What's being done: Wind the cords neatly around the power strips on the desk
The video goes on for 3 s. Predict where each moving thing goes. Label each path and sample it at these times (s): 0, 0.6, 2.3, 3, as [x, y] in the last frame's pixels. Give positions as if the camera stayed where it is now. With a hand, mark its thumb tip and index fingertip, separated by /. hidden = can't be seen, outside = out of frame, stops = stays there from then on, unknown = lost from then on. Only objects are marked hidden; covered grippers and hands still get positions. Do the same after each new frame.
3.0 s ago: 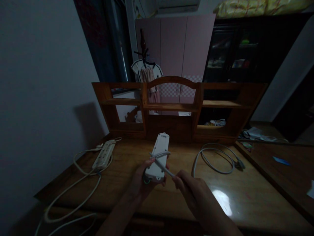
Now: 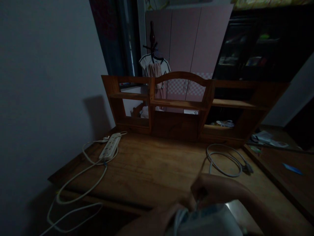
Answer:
white power strip with blue sockets and grey cord: [201, 223] [183, 177] [170, 191] [177, 198]
left hand: outside/[192, 224] [185, 201]/[177, 173] [165, 179]/[182, 193] [169, 202]/[182, 193]
right hand: [199, 212]/[201, 205] [188, 182]/[189, 183] [182, 190]/[179, 195] [198, 208]/[201, 214]

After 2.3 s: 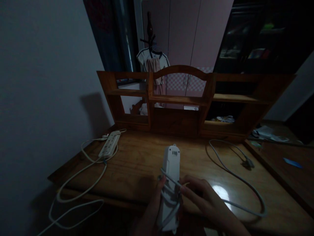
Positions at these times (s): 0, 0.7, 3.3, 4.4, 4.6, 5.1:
white power strip with blue sockets and grey cord: [170, 188] [177, 195] [192, 222] [169, 171] [171, 172] [171, 174]
left hand: [164, 176]/[182, 190] [169, 200]/[183, 191] outside/[196, 221] [168, 163]/[174, 164] [170, 170]/[170, 156] [169, 168]/[181, 168]
right hand: [182, 187]/[179, 192] [199, 205]/[202, 211] [207, 225]/[207, 216] [185, 174]/[182, 177] [190, 173]/[189, 177] [195, 166]/[198, 175]

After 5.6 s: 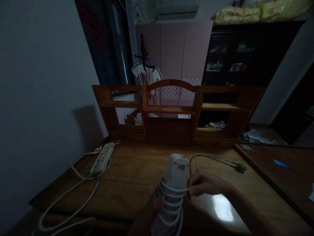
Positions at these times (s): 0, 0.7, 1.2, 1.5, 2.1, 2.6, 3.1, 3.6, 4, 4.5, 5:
white power strip with blue sockets and grey cord: [171, 195] [199, 225] [178, 169] [173, 150] [160, 143] [156, 139] [151, 141] [154, 145] [152, 152] [164, 173] [159, 147]
left hand: [164, 196]/[179, 200] [185, 234]/[192, 213] [180, 181]/[176, 163] [168, 159]/[170, 144] [162, 153]/[157, 141] [159, 148]/[152, 134] [152, 140]/[153, 140] [150, 143]/[160, 149] unknown
right hand: [191, 196]/[190, 200] [199, 211]/[200, 194] [185, 155]/[186, 155] [186, 136]/[184, 138] [167, 140]/[164, 140] [158, 138]/[157, 141] [158, 137]/[160, 143] [164, 138]/[166, 144] [166, 146]/[169, 148] [171, 158]/[170, 154] [163, 140]/[161, 142]

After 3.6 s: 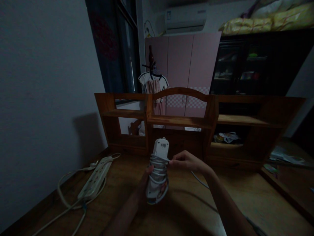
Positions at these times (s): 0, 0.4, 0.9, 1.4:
white power strip with blue sockets and grey cord: [158, 170] [156, 180] [171, 215] [164, 172]
right hand: [172, 163]/[174, 169] [175, 172]/[177, 174] [180, 190]/[178, 183] [170, 163]/[168, 166]

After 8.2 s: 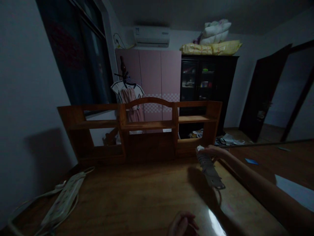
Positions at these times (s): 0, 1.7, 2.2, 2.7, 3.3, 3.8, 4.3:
white power strip with blue sockets and grey cord: hidden [192, 162] [189, 160] [190, 162] [195, 165] [197, 165] [201, 168]

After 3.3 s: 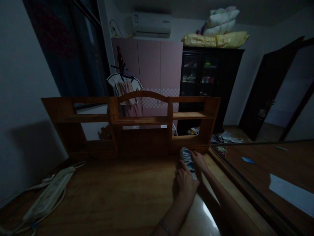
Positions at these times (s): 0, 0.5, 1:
left hand: [196, 180]/[182, 162] [200, 182]/[183, 159] [202, 185]/[190, 161]

